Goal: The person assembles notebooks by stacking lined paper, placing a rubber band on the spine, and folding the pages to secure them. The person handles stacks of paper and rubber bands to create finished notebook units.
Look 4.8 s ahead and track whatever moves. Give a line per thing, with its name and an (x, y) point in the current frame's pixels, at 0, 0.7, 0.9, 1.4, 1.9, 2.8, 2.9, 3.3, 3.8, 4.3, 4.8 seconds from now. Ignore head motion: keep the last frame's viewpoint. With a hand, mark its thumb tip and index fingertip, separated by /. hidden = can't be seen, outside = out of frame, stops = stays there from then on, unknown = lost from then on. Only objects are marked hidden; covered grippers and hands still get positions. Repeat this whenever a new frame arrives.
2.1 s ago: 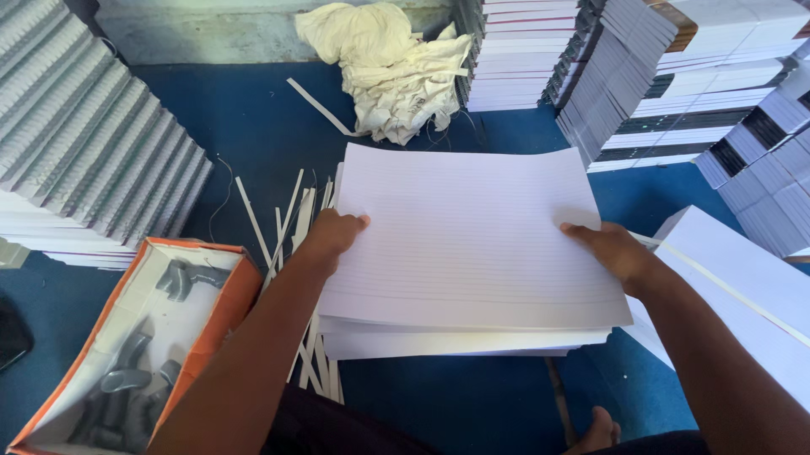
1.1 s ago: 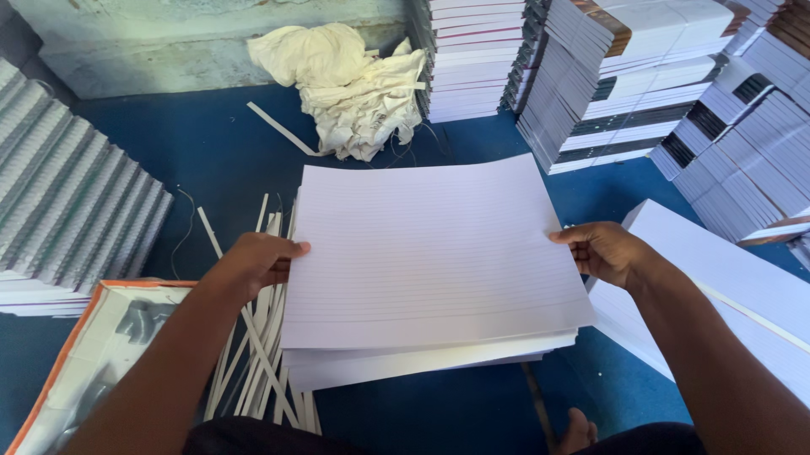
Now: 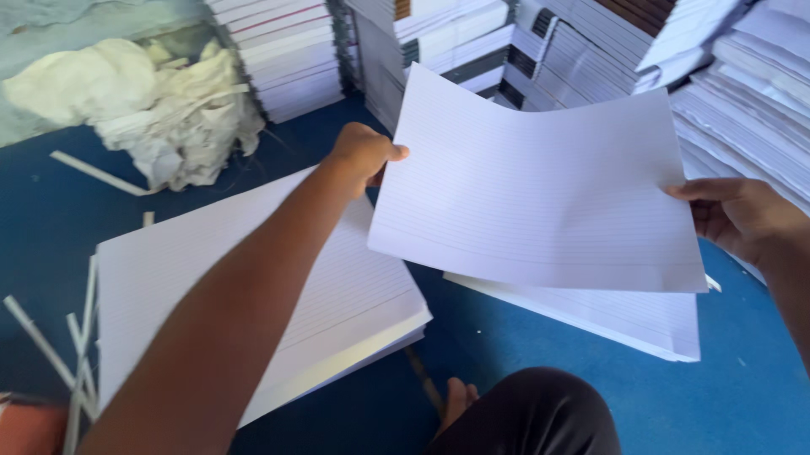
batch of lined paper sheets: (537, 200) (585, 227) (584, 229) (575, 235) stops
left hand: (405, 149)/(397, 150) (475, 178)/(465, 178) (476, 181)/(467, 183) (471, 188)/(459, 186) (469, 190)/(461, 191) stops
right hand: (675, 186)/(675, 192) (702, 241)/(696, 249) (697, 246)/(695, 254) (687, 258)/(685, 266) (673, 262)/(673, 270) (689, 266)/(678, 277) (690, 268)/(678, 279) (691, 269)/(678, 277) (690, 267)/(677, 277) (683, 269)/(678, 276) (681, 255)/(683, 272)

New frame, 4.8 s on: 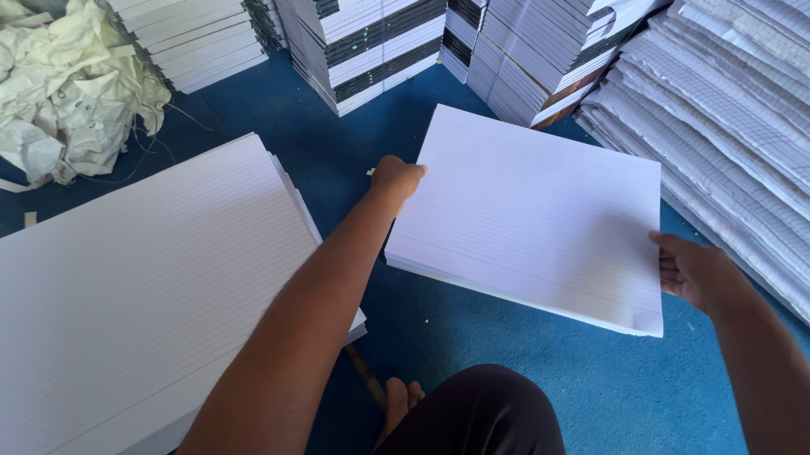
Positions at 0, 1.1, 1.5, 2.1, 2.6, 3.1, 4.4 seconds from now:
left hand: (424, 168)/(410, 175) (437, 155)/(399, 174) (407, 192)/(406, 219) (385, 234)/(419, 230) (389, 220)/(427, 217) (412, 243)/(427, 251) (142, 340)/(158, 328)
right hand: (652, 234)/(654, 250) (703, 234)/(692, 272) (719, 286)/(696, 326) (679, 302)/(641, 309) (685, 306)/(636, 306) (670, 306)/(615, 339) (205, 304)/(222, 304)

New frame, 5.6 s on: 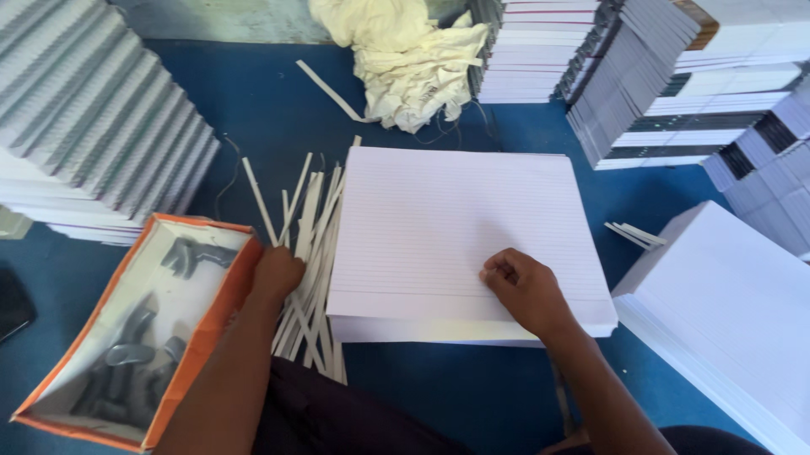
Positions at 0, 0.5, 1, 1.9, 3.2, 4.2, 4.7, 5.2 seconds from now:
narrow white paper strip: (299, 248) (287, 224) (317, 166) (638, 219) outside (794, 326) (798, 325) (791, 323)
left hand: (299, 260)/(290, 261) (295, 235)/(289, 225) (309, 184)/(315, 176) (571, 226)/(579, 215) (693, 244)/(713, 251) (697, 245)/(707, 247) (711, 251)/(696, 249) (709, 246)/(686, 244)
right hand: (484, 273)/(490, 272) (484, 273)/(490, 273) (485, 273)/(492, 274) (688, 222)/(679, 230) outside outside outside outside

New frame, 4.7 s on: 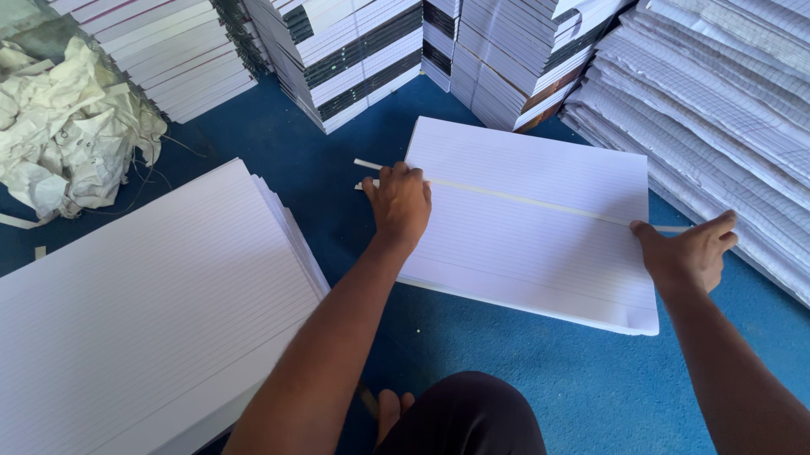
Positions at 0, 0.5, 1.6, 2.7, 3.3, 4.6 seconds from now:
left hand: (425, 184)/(417, 187) (419, 181)/(404, 188) (405, 179)/(401, 184) (402, 183)/(397, 183) (388, 167)/(379, 163) (281, 395)/(280, 358)
right hand: (633, 230)/(734, 218) (632, 230)/(650, 237) (628, 226)/(646, 235) (627, 230)/(649, 223) (637, 227)/(669, 220) (336, 303)/(341, 296)

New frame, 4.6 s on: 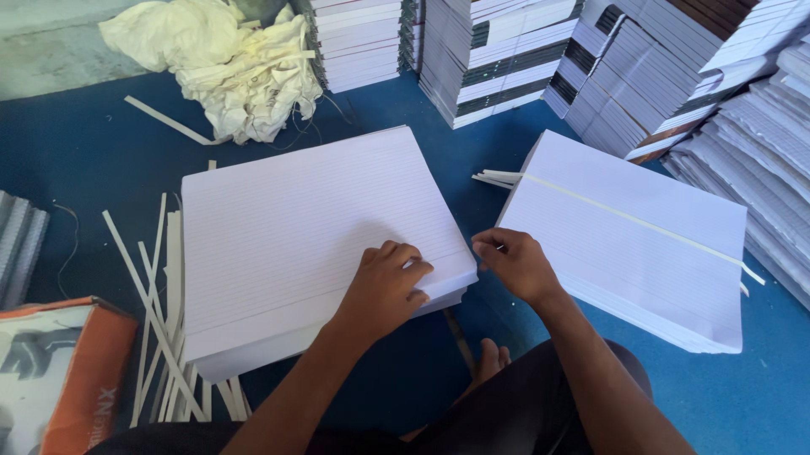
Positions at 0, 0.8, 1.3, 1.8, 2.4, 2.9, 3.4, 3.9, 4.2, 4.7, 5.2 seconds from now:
batch of lined paper sheets: (316, 236) (316, 236) (320, 231) (324, 238) (324, 242) (328, 240) (328, 240) (333, 239) (330, 240) (322, 237) (322, 233)
left hand: (426, 302)/(430, 273) (426, 290)/(425, 272) (427, 293)/(426, 274) (334, 320)/(332, 303) (286, 337)/(274, 313) (253, 338)/(214, 303) (219, 359)/(198, 322) (217, 355)/(206, 324) (218, 353)/(203, 325) (335, 258)/(328, 241) (446, 265)/(443, 255)
right hand: (477, 244)/(475, 243) (478, 248)/(469, 258) (468, 256)/(471, 261) (467, 255)/(472, 260) (469, 257)/(474, 262) (469, 257)/(475, 263) (471, 256)/(476, 261) (472, 258)/(480, 264) stops

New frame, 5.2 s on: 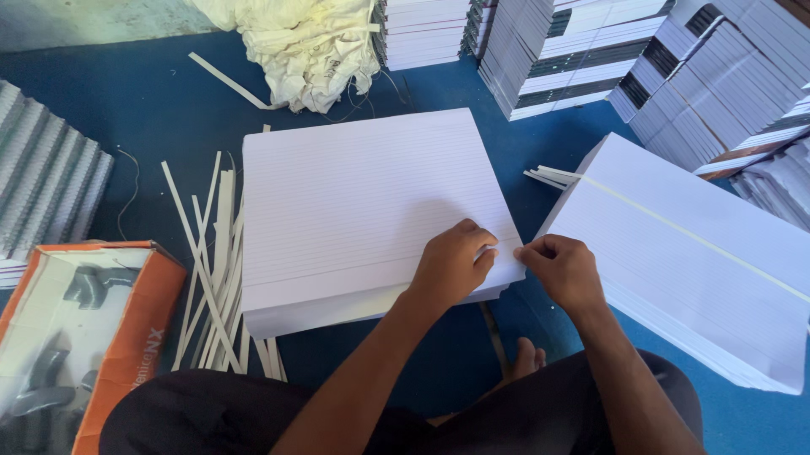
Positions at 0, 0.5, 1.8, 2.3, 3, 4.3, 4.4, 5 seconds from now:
batch of lined paper sheets: (372, 206) (372, 206) (369, 204) (366, 207) (364, 206) (356, 209) (355, 209) (347, 206)
left hand: (497, 254)/(493, 243) (512, 265)/(494, 245) (490, 222)/(489, 238) (489, 215)/(487, 231) (477, 181)/(478, 179) (464, 188)/(460, 164) (462, 188)/(460, 164) (427, 152)/(434, 150)
right hand: (519, 253)/(526, 262) (547, 225)/(522, 236) (539, 224)/(529, 223) (511, 208)/(503, 259) (507, 238)/(512, 264) (500, 239)/(520, 269) (497, 235)/(518, 266) (454, 248)/(480, 261)

